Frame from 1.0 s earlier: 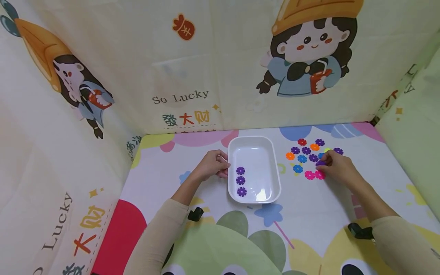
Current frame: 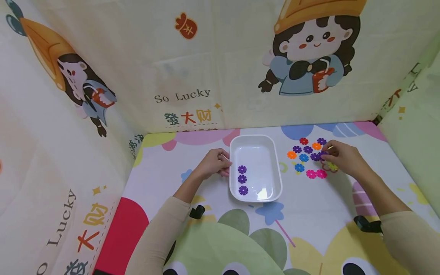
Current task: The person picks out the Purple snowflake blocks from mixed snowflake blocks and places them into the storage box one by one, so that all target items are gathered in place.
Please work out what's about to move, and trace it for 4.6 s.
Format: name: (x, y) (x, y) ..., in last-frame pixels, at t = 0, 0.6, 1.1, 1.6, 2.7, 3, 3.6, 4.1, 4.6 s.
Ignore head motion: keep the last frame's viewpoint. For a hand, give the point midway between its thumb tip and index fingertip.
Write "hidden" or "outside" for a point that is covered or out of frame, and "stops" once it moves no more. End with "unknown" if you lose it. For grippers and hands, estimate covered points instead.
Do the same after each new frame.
purple snowflake block: (322, 155) (302, 149) (279, 150) (261, 153) (241, 155) (240, 159) stops
right hand: (324, 155) (304, 149) (280, 149) (260, 151) (241, 154) (240, 157) stops

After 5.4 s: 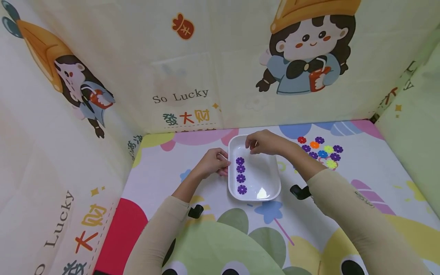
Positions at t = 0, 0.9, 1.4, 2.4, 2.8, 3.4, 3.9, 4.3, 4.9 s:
purple snowflake block: (335, 157) hidden hidden (334, 155) (334, 155) (334, 155) (335, 155) (334, 153) (312, 148)
right hand: (248, 152) (287, 149) (319, 149) (340, 156) (341, 158) (341, 158) (342, 155) (341, 153) (317, 148)

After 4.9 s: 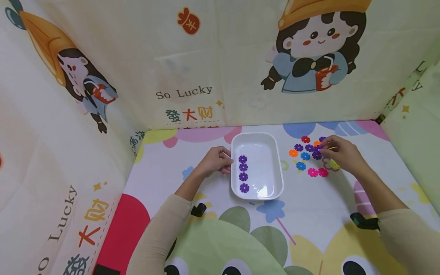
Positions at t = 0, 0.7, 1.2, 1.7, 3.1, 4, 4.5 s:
purple snowflake block: (317, 148) (287, 145) (267, 146) (252, 147) (247, 151) (243, 152) (243, 152)
right hand: (322, 148) (290, 144) (269, 145) (254, 145) (250, 149) stops

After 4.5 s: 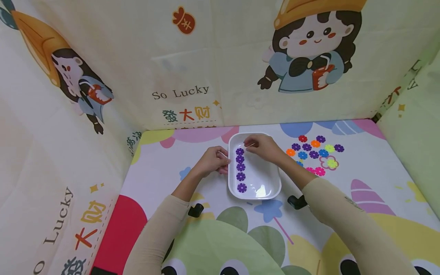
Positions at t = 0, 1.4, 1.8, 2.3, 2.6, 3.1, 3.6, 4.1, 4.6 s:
purple snowflake block: (313, 154) (313, 154) (313, 154) (313, 154) (313, 154) (315, 153) (314, 153) (307, 151) (287, 152)
right hand: (246, 147) (312, 153) (315, 153) (315, 155) (315, 155) (317, 155) (316, 155) (308, 153) (289, 151)

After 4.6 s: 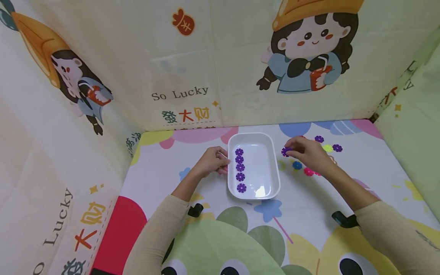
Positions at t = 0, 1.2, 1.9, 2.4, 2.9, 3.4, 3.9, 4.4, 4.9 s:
purple snowflake block: (286, 152) (255, 178) (254, 184) stops
right hand: (288, 151) (254, 179) (252, 184) (252, 185) (252, 186) (253, 180) (271, 163) (295, 151) (298, 145)

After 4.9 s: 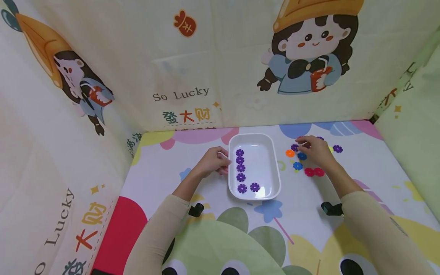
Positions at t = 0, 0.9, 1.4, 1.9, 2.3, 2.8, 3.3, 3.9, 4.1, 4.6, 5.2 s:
purple snowflake block: (295, 147) (294, 147) (294, 147) (296, 147) (297, 147) (299, 147) (293, 148) (275, 154) (268, 158) (255, 166) (253, 173)
right hand: (299, 146) (295, 147) (295, 147) (296, 147) (297, 147) (301, 146) (296, 148) (277, 154) (269, 157) (255, 166) (251, 173)

